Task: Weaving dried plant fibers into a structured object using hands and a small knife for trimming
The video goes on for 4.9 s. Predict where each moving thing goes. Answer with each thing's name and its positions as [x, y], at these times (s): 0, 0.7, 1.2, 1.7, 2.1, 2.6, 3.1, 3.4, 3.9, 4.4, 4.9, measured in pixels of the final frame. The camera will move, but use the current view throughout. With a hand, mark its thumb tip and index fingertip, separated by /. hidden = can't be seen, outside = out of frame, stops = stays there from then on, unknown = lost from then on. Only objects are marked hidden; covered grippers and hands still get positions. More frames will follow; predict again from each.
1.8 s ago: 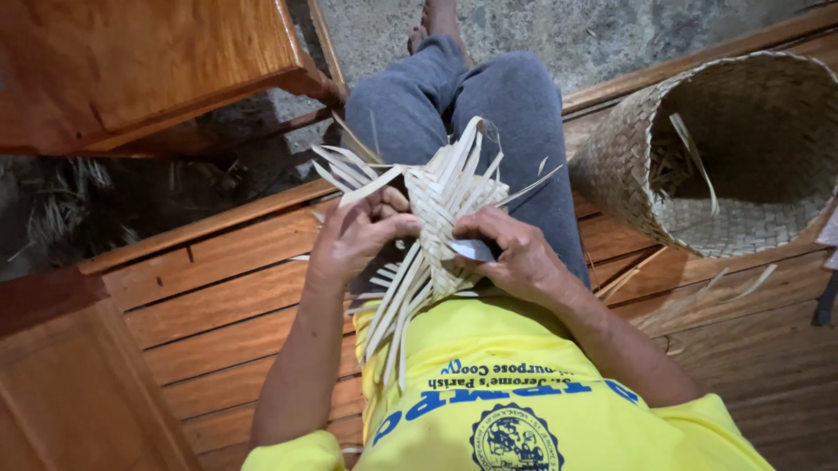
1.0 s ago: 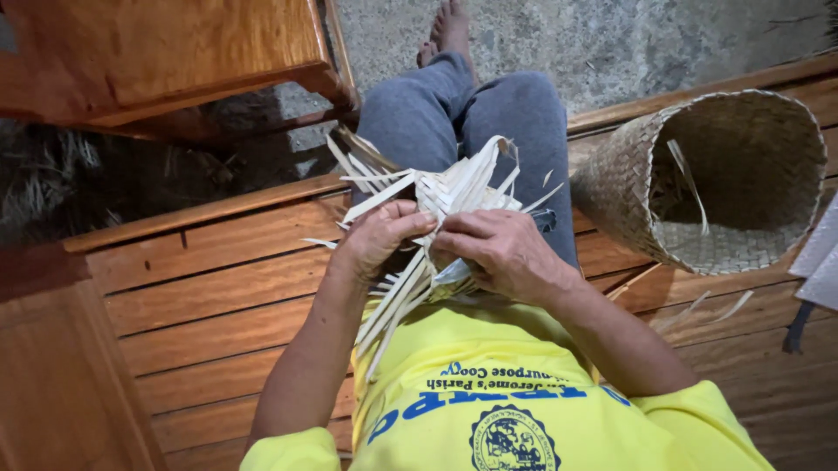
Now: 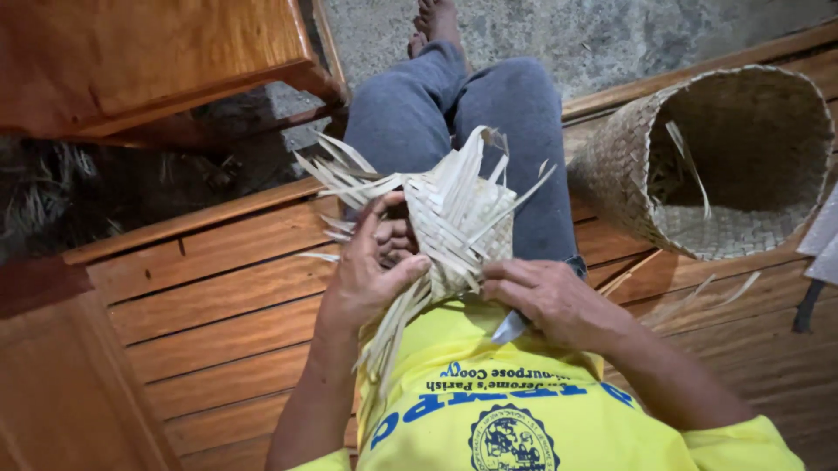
partly woven palm-leaf basket: [452, 228] [454, 219] stops
small knife with dark handle: [517, 321] [494, 271] [489, 268] [494, 265] [493, 265] [492, 264] [493, 263] [491, 264] stops
left hand: [424, 264]/[396, 197] [424, 247]/[435, 238] [433, 257]/[438, 241] [441, 253]/[439, 233] [444, 255]/[450, 243] [450, 260]/[456, 250] [453, 244]/[442, 251] [451, 249]/[436, 250] [445, 248]/[429, 252] stops
right hand: [498, 318]/[483, 290] [483, 273]/[482, 249] [478, 267]/[471, 254] [472, 268]/[481, 258] [468, 276]/[484, 257] [466, 274]/[481, 256] [468, 272]/[482, 256] [466, 273]/[479, 256] [465, 273]/[477, 258] [464, 272]/[477, 256] [463, 274]/[469, 256]

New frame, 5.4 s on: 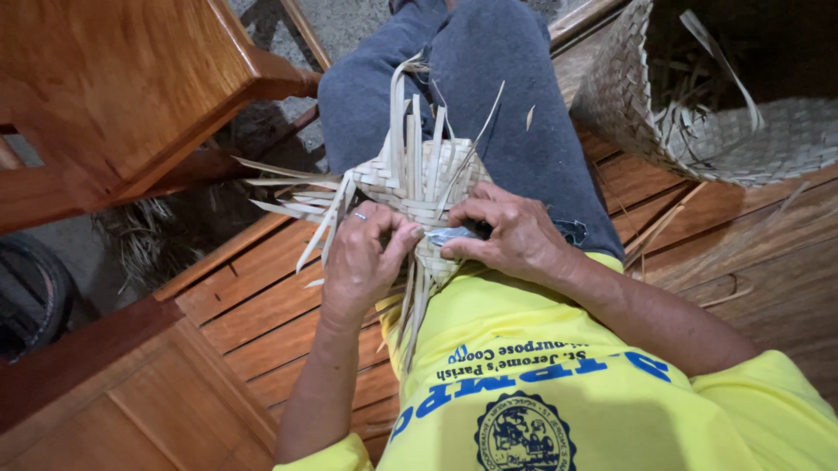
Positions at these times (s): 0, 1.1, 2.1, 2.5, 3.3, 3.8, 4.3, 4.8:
partly woven palm-leaf basket: [423, 191] [419, 188] [417, 191] [430, 190] [408, 199] [410, 197] [415, 196] [415, 191]
small knife with dark handle: [469, 234] [467, 229] [452, 263] [491, 273] [459, 237] stops
left hand: [418, 230]/[404, 239] [419, 229]/[410, 230] [415, 231]/[390, 182] [415, 230]/[388, 186] [392, 244]/[399, 235] [364, 256]/[382, 250] [401, 247]/[406, 240] [406, 246]/[412, 242]
right hand: [445, 251]/[449, 227] [452, 251]/[447, 219] [433, 245]/[437, 236] [481, 256]/[476, 249] [436, 250]/[439, 231] [436, 251]/[435, 231] [436, 252]/[435, 233] [437, 246]/[433, 226]

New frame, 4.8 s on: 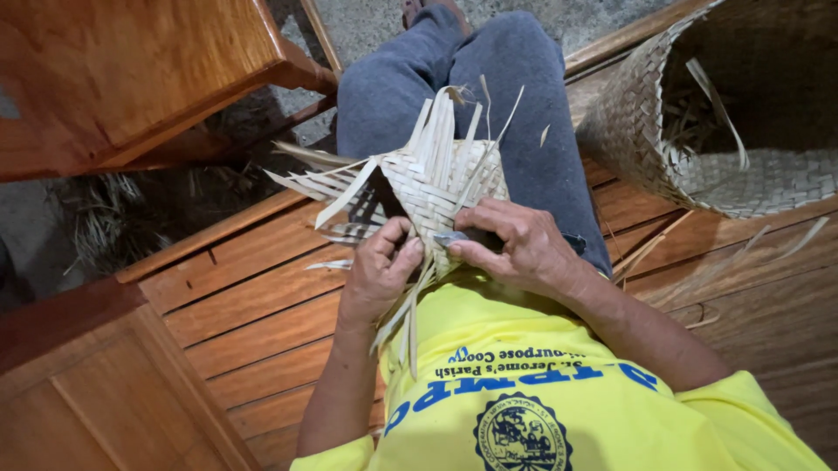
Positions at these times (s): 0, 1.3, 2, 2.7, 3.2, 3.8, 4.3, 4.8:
left hand: [420, 245]/[426, 242] [419, 242]/[413, 238] [425, 239]/[421, 232] [424, 241]/[424, 238] [424, 244]/[428, 241] [407, 262]/[426, 246] [402, 282]/[404, 290] [421, 247]/[404, 255]

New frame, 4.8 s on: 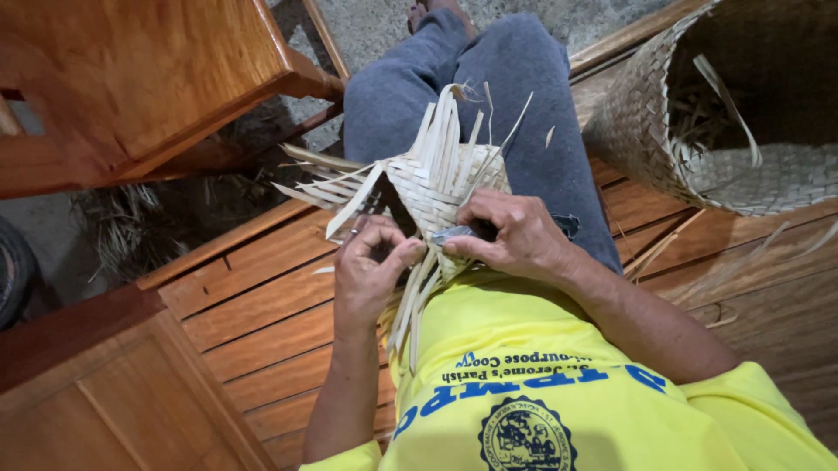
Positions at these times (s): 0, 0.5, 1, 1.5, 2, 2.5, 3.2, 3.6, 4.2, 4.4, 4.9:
small knife with dark handle: [469, 234] [470, 234] [472, 232] [472, 230] [466, 231] [523, 248] [505, 293] [476, 240] [479, 238] stops
left hand: [421, 246]/[405, 254] [428, 244]/[412, 251] [412, 249]/[414, 238] [430, 235]/[417, 230] [424, 223]/[422, 243] [420, 217]/[417, 250] [429, 239]/[424, 202] [416, 225]/[410, 197] [433, 235]/[426, 207] [432, 232]/[424, 210] [430, 253]/[440, 244]
right hand: [446, 245]/[464, 231] [449, 245]/[465, 233] [450, 244]/[465, 229] [454, 248]/[452, 221] [444, 247]/[451, 227] [508, 263]/[510, 251] [469, 289]/[476, 291] [461, 251]/[463, 229] [462, 249]/[467, 230] stops

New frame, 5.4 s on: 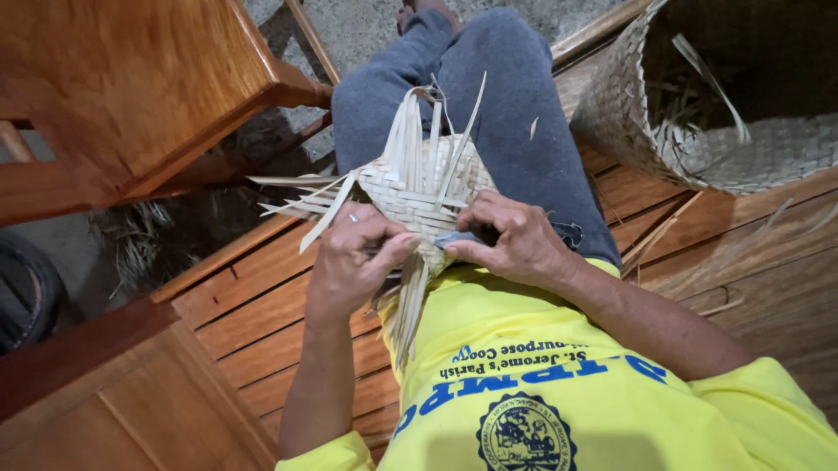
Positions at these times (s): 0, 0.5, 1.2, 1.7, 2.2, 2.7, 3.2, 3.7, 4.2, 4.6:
small knife with dark handle: [471, 238] [469, 240] [470, 241] [476, 239] [474, 237] [471, 235] [471, 235] [469, 232] [470, 251] [446, 266]
left hand: [414, 240]/[408, 244] [413, 239]/[404, 243] [419, 240]/[410, 242] [414, 239]/[404, 231] [406, 237]/[395, 241] [413, 242]/[403, 242] [420, 241]/[410, 240] [432, 241]/[424, 241] [429, 249]/[380, 189] [429, 246]/[386, 186]
right hand: [447, 247]/[463, 231] [445, 252]/[459, 236] [446, 252]/[461, 236] [455, 253]/[456, 233] [457, 251]/[456, 230] [457, 249]/[454, 228] [459, 249]/[456, 229] [457, 249]/[457, 228] [461, 255]/[450, 230] [432, 242]/[425, 238]

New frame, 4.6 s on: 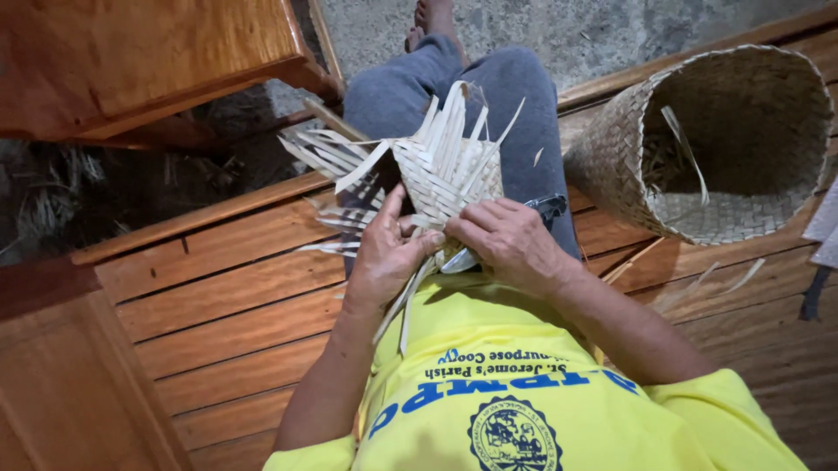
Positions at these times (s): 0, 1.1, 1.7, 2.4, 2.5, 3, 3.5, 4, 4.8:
small knife with dark handle: [466, 259] [481, 247] [481, 245] [477, 245] stops
left hand: [444, 241]/[409, 178] [403, 245]/[420, 210] [403, 246]/[403, 242] [411, 239]/[405, 252] [411, 243]/[404, 249] [407, 243]/[400, 249] [411, 232]/[408, 239] [413, 235]/[405, 240] [421, 228]/[418, 231]
right hand: [458, 233]/[449, 229] [461, 254]/[466, 236] [459, 250]/[469, 239] [463, 252]/[467, 239] stops

